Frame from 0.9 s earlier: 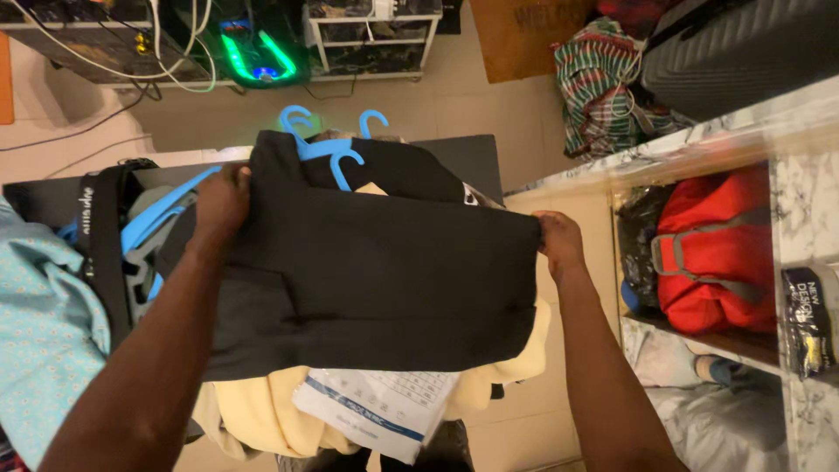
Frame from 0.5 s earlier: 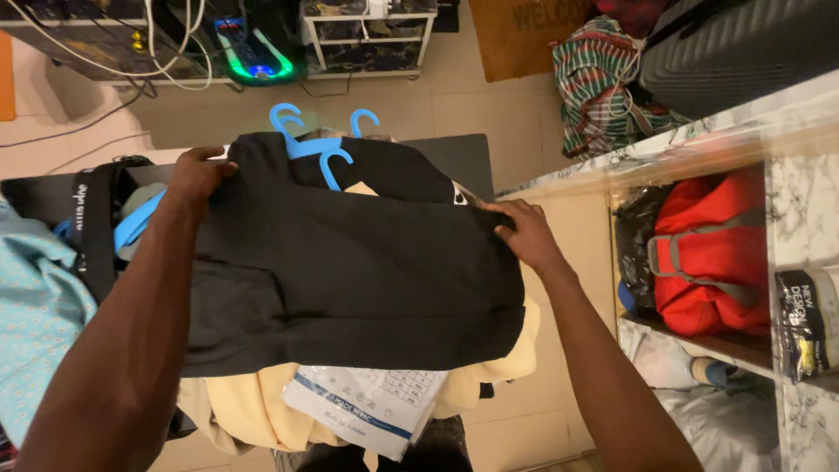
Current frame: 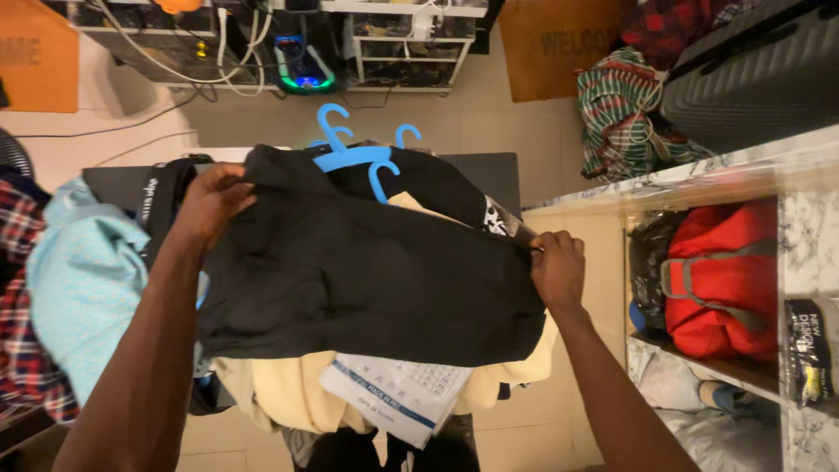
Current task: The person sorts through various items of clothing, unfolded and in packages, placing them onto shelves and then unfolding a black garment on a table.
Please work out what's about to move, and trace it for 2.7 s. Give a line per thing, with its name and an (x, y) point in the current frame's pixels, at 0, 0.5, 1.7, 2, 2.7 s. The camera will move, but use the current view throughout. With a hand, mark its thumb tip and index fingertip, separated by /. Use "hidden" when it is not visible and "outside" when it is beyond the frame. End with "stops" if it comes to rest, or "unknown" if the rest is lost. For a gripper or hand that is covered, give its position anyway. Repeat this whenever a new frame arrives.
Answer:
black trousers: (367, 278) (384, 279) (369, 292) (369, 295) (339, 306)
left hand: (248, 184)/(246, 174) (279, 146)/(277, 142) (282, 311)/(259, 277) (266, 331)/(278, 311) (229, 304)/(217, 282)
right hand: (535, 252)/(536, 243) (542, 249)/(543, 241) (416, 288)/(414, 272) (317, 286)/(306, 260) (449, 326)/(444, 307)

